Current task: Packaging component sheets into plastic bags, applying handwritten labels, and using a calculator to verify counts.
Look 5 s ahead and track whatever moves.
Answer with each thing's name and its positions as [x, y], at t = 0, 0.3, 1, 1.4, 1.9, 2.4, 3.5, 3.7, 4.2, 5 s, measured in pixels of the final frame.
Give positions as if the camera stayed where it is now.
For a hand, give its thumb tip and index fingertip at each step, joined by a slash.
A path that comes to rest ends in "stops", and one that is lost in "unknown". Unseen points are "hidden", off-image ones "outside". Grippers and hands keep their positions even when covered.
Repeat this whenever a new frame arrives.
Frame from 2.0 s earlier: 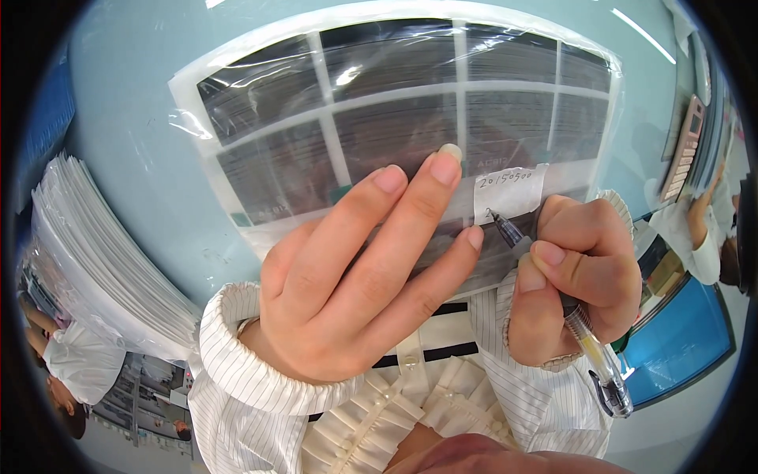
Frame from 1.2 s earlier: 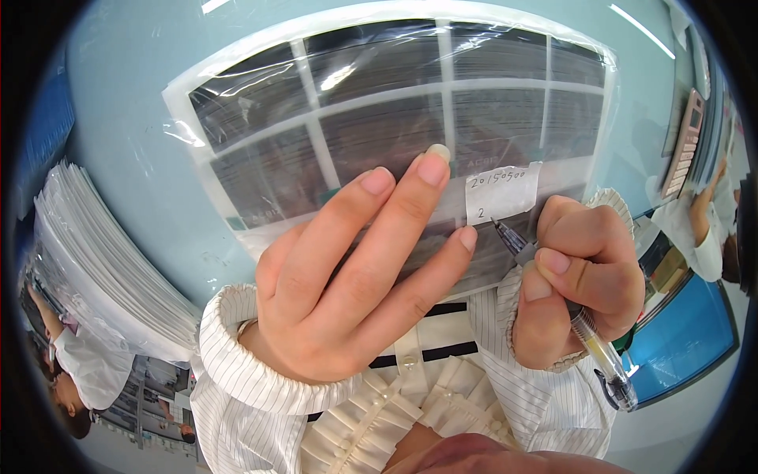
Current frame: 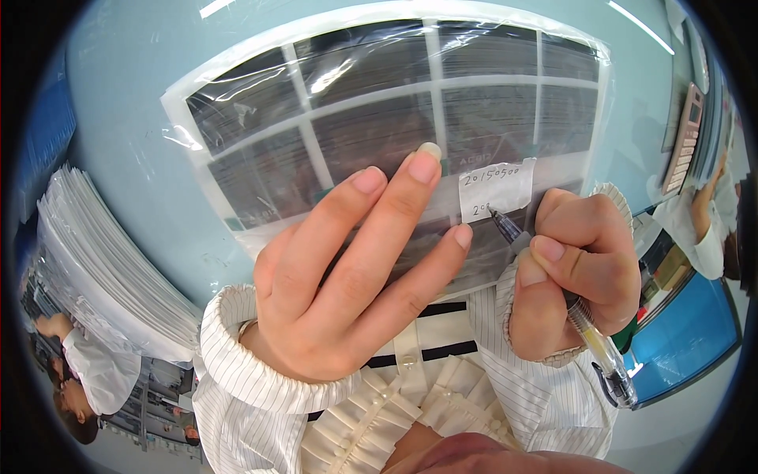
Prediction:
bag of dark component sheets: [384, 136] [384, 136] [384, 136] [384, 136] [384, 136] [384, 136] [384, 136] [384, 136] [404, 191] [412, 221]
pen: [571, 301] [576, 301] [579, 302] [585, 300] [593, 313] [567, 307] [603, 308] [661, 237] [614, 216] [645, 247]
right hand: [529, 251]/[545, 250] [534, 248]/[557, 250] [538, 247]/[553, 253] [548, 247]/[564, 249] [547, 264]/[577, 270] [512, 260]/[538, 256] [590, 280]/[612, 262] [669, 197]/[679, 169] [597, 171]/[598, 135] [629, 201]/[653, 176]

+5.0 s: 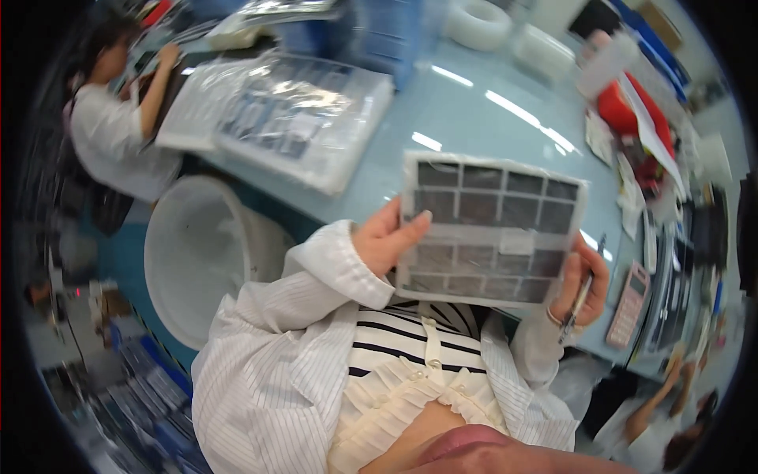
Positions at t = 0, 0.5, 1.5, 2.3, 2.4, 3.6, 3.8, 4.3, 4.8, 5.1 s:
bag of dark component sheets: [488, 232] [356, 209] [290, 107] [298, 95] stops
pen: [584, 290] [564, 260] [608, 267] [608, 264] [609, 270] [603, 261] [621, 277] [620, 284] [590, 207] [591, 226]
bag of translucent white sheets: [199, 104] [199, 104] [199, 104] [221, 107] [227, 106] [409, 123] [537, 165] [516, 166] [522, 173] [511, 180]
left hand: [425, 217]/[431, 197] [262, 197]/[282, 176] [241, 58]/[258, 67] [181, 116]/[168, 118] [181, 117]/[169, 122] outside [563, 76]/[538, 83] [467, 164]/[459, 143] [413, 218]/[426, 197] [456, 235]/[469, 174]
right hand: [571, 260]/[580, 246] [546, 236]/[541, 219] [602, 233]/[601, 229] [598, 239]/[603, 231] [603, 245]/[607, 237] [599, 228]/[605, 220] [626, 247]/[628, 240] [621, 256]/[630, 249] [594, 209]/[598, 197] [586, 220]/[595, 220]

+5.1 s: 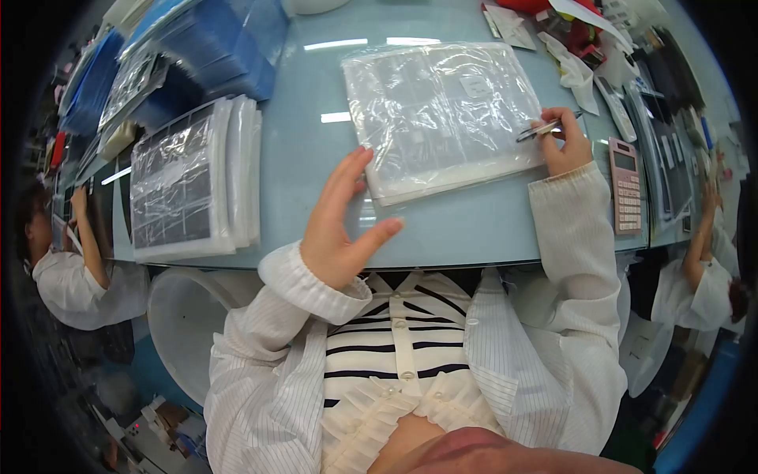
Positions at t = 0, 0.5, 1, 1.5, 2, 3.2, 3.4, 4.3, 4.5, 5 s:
pen: [548, 126] [549, 182] [561, 146] [569, 115] stops
bag of translucent white sheets: [443, 116] [427, 154] [431, 156] stops
white-handled craft knife: hidden hidden hidden hidden hidden hidden hidden hidden [509, 89] [417, 261]
left hand: [392, 223]/[371, 155] [357, 245]/[349, 184] [375, 255]/[378, 210] [377, 250]/[381, 219] [376, 244]/[385, 220] [377, 245]/[388, 226] [379, 243]/[389, 227] [357, 246]/[359, 231] [357, 252]/[355, 237] [350, 249]/[350, 231]
right hand: [539, 124]/[549, 118] [540, 182]/[546, 168] [607, 159]/[589, 152] [590, 132]/[572, 115] [600, 160]/[592, 146] [637, 202]/[637, 190] [620, 165]/[617, 155] [518, 11]/[526, 12] [526, 107]/[513, 90] [446, 267]/[432, 257]

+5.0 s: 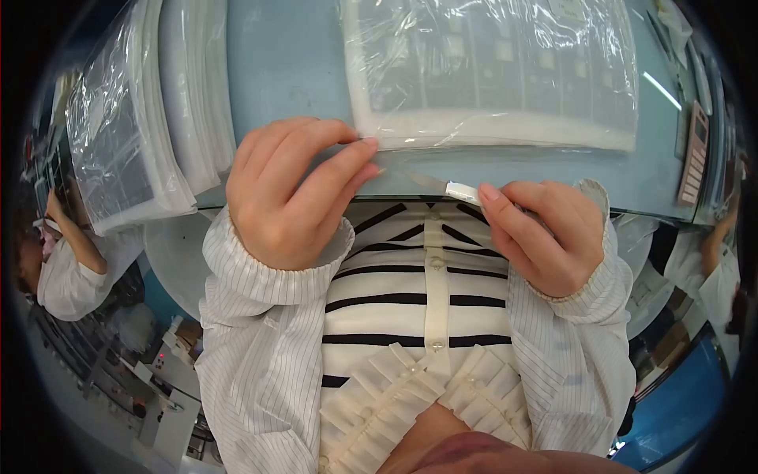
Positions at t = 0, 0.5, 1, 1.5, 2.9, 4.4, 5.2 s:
bag of translucent white sheets: [491, 59] [485, 70] [488, 70] [486, 69] [485, 70] [480, 47] [481, 48]
white-handled craft knife: [464, 192] [468, 193] [455, 191] [458, 195] [499, 186] [532, 190] [526, 178]
left hand: [361, 168]/[362, 142] [365, 163]/[368, 145] [355, 151]/[363, 142] [359, 141]/[357, 132] [353, 151]/[365, 145] [474, 138]/[493, 126] [477, 139]/[501, 131]
right hand: [502, 205]/[492, 193] [498, 206]/[497, 197] [488, 210]/[484, 194] [491, 212]/[490, 196] [522, 213]/[528, 208] [540, 213]/[553, 209] [532, 206]/[546, 199]

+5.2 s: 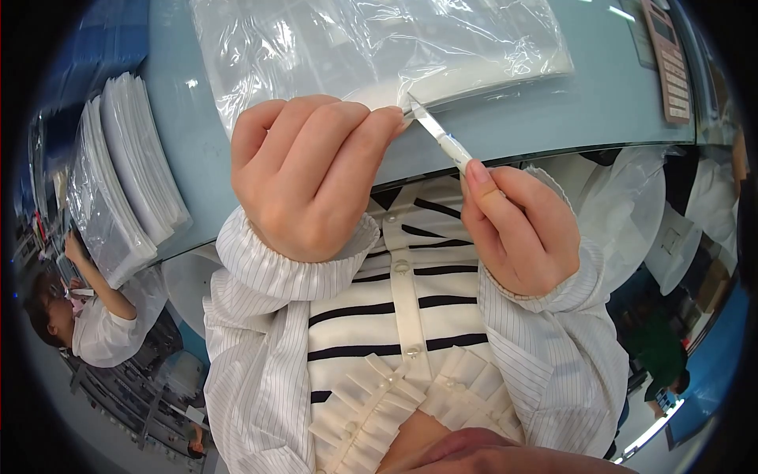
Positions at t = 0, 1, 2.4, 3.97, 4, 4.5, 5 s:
bag of translucent white sheets: [379, 36] [378, 35] [384, 35] [404, 26] [397, 20] [356, 46] [356, 46]
white-handled craft knife: [455, 150] [505, 141] [569, 122] outside outside outside [395, 183]
left hand: [377, 130]/[387, 114] [368, 125]/[371, 108] [369, 124]/[372, 112] [411, 254]/[422, 214] [421, 254]/[438, 218] [298, 196]/[274, 158] [301, 192]/[302, 161]
right hand: [477, 178]/[478, 167] [515, 169]/[527, 164] [566, 149]/[580, 144] outside outside outside [442, 184]/[416, 176]

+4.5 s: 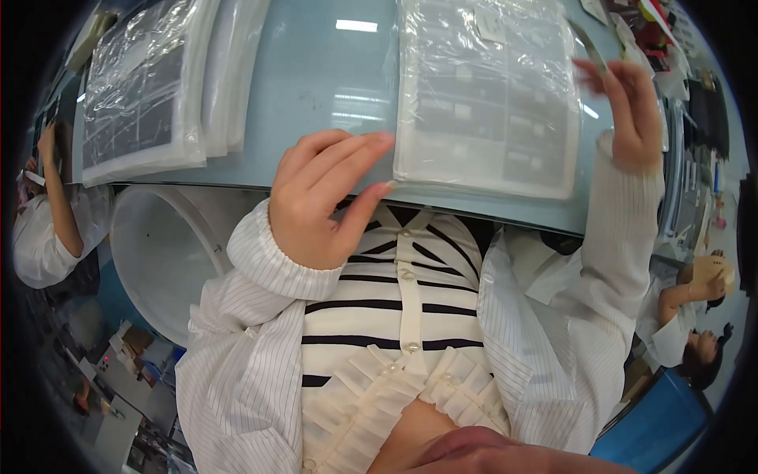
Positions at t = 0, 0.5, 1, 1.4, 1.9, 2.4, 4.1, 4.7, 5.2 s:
bag of translucent white sheets: [488, 92] [488, 92] [491, 114] [486, 114] [482, 119] [483, 118] [492, 91] [490, 92] [483, 89]
white-handled craft knife: [596, 59] [454, 205] [450, 193] [461, 185] [555, 198] [627, 184] hidden [605, 164] [605, 164]
left hand: [372, 180]/[386, 140] [373, 178]/[398, 154] [369, 178]/[384, 166] [367, 174]/[382, 165] [355, 176]/[368, 169] [359, 176]/[389, 146] [461, 175]/[483, 136] [463, 122]/[468, 121] [437, 86]/[438, 92]
right hand: [610, 78]/[601, 65] [479, 219]/[476, 206] [483, 223]/[470, 194] [490, 223]/[485, 191] [578, 225]/[573, 199] [626, 203]/[636, 192] [557, 163]/[564, 160] [555, 180]/[580, 151] [548, 177]/[562, 147]

